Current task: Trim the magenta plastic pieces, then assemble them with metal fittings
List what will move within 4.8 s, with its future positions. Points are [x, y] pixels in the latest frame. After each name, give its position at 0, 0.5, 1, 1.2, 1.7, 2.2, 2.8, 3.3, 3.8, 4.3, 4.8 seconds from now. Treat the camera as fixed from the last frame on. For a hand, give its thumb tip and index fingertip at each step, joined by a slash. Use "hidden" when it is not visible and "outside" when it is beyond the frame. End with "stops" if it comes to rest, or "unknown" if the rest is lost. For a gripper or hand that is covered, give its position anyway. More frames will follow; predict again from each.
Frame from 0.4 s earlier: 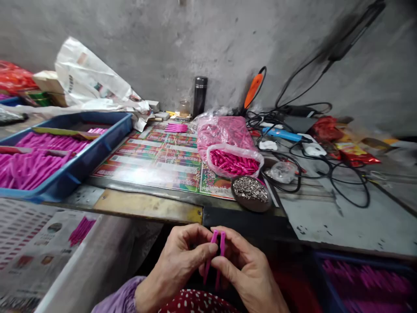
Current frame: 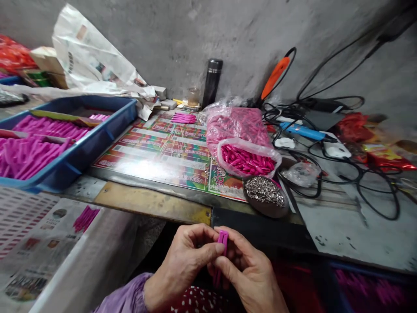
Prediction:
long magenta plastic piece: [219, 254] [215, 250] [214, 251] [214, 252] [220, 270] [229, 236] [217, 224] [213, 216] [210, 220] [213, 230] [221, 254]
long magenta plastic piece: [223, 255] [219, 250] [218, 252] [218, 252] [225, 274] [231, 240] [219, 227] [214, 219] [211, 223] [215, 234] [222, 259]
short glossy magenta cap: hidden hidden hidden hidden hidden hidden hidden hidden hidden [268, 206] [250, 251]
left hand: [230, 244]/[223, 251] [225, 239]/[220, 246] [224, 240]/[218, 247] [224, 241]/[217, 246] [228, 283]/[223, 278] [232, 244]/[231, 241] [216, 224]/[223, 227] [212, 218]/[218, 217] [209, 222]/[214, 223] [217, 232]/[219, 236] [226, 259]/[229, 263]
right hand: [213, 253]/[211, 232] [208, 249]/[206, 227] [208, 249]/[205, 227] [207, 250]/[205, 227] [222, 272]/[221, 274] [231, 237]/[231, 238] [267, 173]/[262, 175] [260, 168]/[259, 172] [263, 168]/[261, 169] [263, 207]/[261, 205] [248, 253]/[247, 252]

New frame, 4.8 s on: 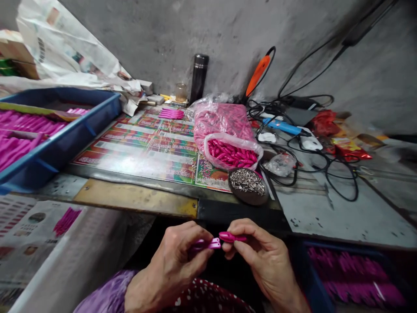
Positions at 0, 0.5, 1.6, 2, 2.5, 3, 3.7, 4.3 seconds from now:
long magenta plastic piece: [206, 243] [208, 252] hidden hidden hidden hidden hidden hidden
long magenta plastic piece: [207, 247] [209, 257] hidden hidden hidden hidden hidden hidden
short glossy magenta cap: [232, 237] [229, 248] [215, 263] [215, 263] [214, 262] [217, 243] [212, 229] [215, 235]
left hand: [211, 246]/[213, 250] [212, 256]/[215, 260] [204, 265]/[207, 264] [206, 263]/[206, 265] [206, 262]/[207, 263] [206, 241]/[210, 242] [204, 227]/[207, 230] [203, 234]/[209, 236]
right hand: [231, 239]/[230, 238] [230, 251]/[231, 250] [214, 266]/[209, 261] [212, 265]/[209, 262] [210, 264]/[208, 261] [239, 235]/[237, 230] [249, 201]/[251, 192] [256, 203]/[253, 206]

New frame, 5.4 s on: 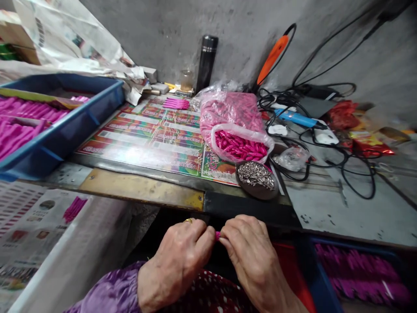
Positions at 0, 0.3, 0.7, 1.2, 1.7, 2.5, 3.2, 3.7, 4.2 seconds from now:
short glossy magenta cap: [218, 236] [218, 235] [231, 237] [234, 231] [221, 223] [221, 227] [219, 233] [217, 229] [224, 228]
left hand: [208, 237]/[212, 241] [210, 242]/[215, 244] [217, 244]/[221, 236] [218, 231]/[226, 229] [209, 222]/[214, 224] [210, 226]/[213, 230] [209, 233]/[212, 237] [205, 231]/[210, 238] [216, 231]/[218, 233]
right hand: [227, 234]/[222, 238] [227, 237]/[217, 236] [217, 231]/[219, 245] [244, 212]/[239, 216] [251, 192]/[255, 182] [262, 194]/[257, 197] [226, 228]/[224, 239] [225, 239]/[217, 234] [219, 228]/[221, 231]

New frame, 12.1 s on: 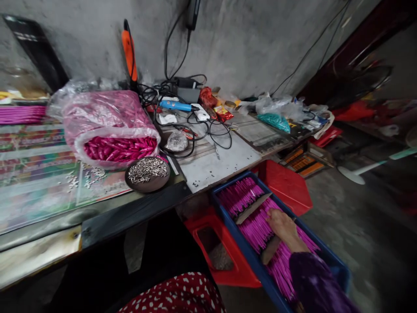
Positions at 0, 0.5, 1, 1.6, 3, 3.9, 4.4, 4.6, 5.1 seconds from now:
long magenta plastic piece: hidden hidden hidden [83, 290] [64, 225] [62, 197] [65, 278] [93, 231] [98, 222]
long magenta plastic piece: hidden hidden [216, 213] [110, 273] [70, 224] [67, 195] [71, 276] [96, 232] [101, 224]
right hand: [265, 217]/[268, 217] [267, 214]/[271, 216] [209, 213]/[214, 215] [90, 287]/[101, 255] [56, 228]/[69, 199] [48, 204]/[61, 179] [68, 253]/[85, 256] [86, 228]/[98, 232] [110, 195]/[117, 199]

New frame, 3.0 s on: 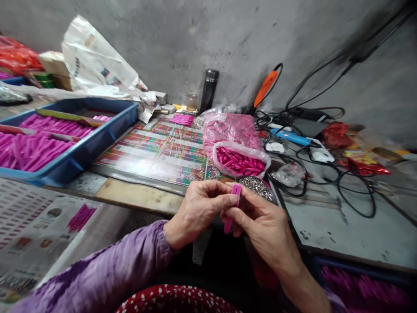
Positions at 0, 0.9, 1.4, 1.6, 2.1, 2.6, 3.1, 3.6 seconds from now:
long magenta plastic piece: [230, 207] [228, 186] [216, 241] [229, 219] [219, 211] [210, 204] [209, 206] [214, 230]
long magenta plastic piece: [234, 209] [231, 187] [220, 243] [231, 221] [221, 214] [211, 207] [210, 208] [216, 234]
short glossy magenta cap: hidden hidden hidden hidden hidden hidden [249, 164] [246, 226]
left hand: [245, 196]/[237, 204] [242, 180]/[233, 185] [234, 236]/[225, 240] [236, 226]/[230, 225] [221, 215]/[222, 216] [209, 206]/[213, 207] [210, 208]/[213, 211] [216, 234]/[219, 235]
right hand: [225, 206]/[223, 187] [221, 186]/[220, 171] [227, 228]/[224, 234] [233, 216]/[229, 222] [238, 197]/[235, 202] [246, 163]/[241, 167] [250, 166]/[244, 165] [237, 224]/[238, 224]

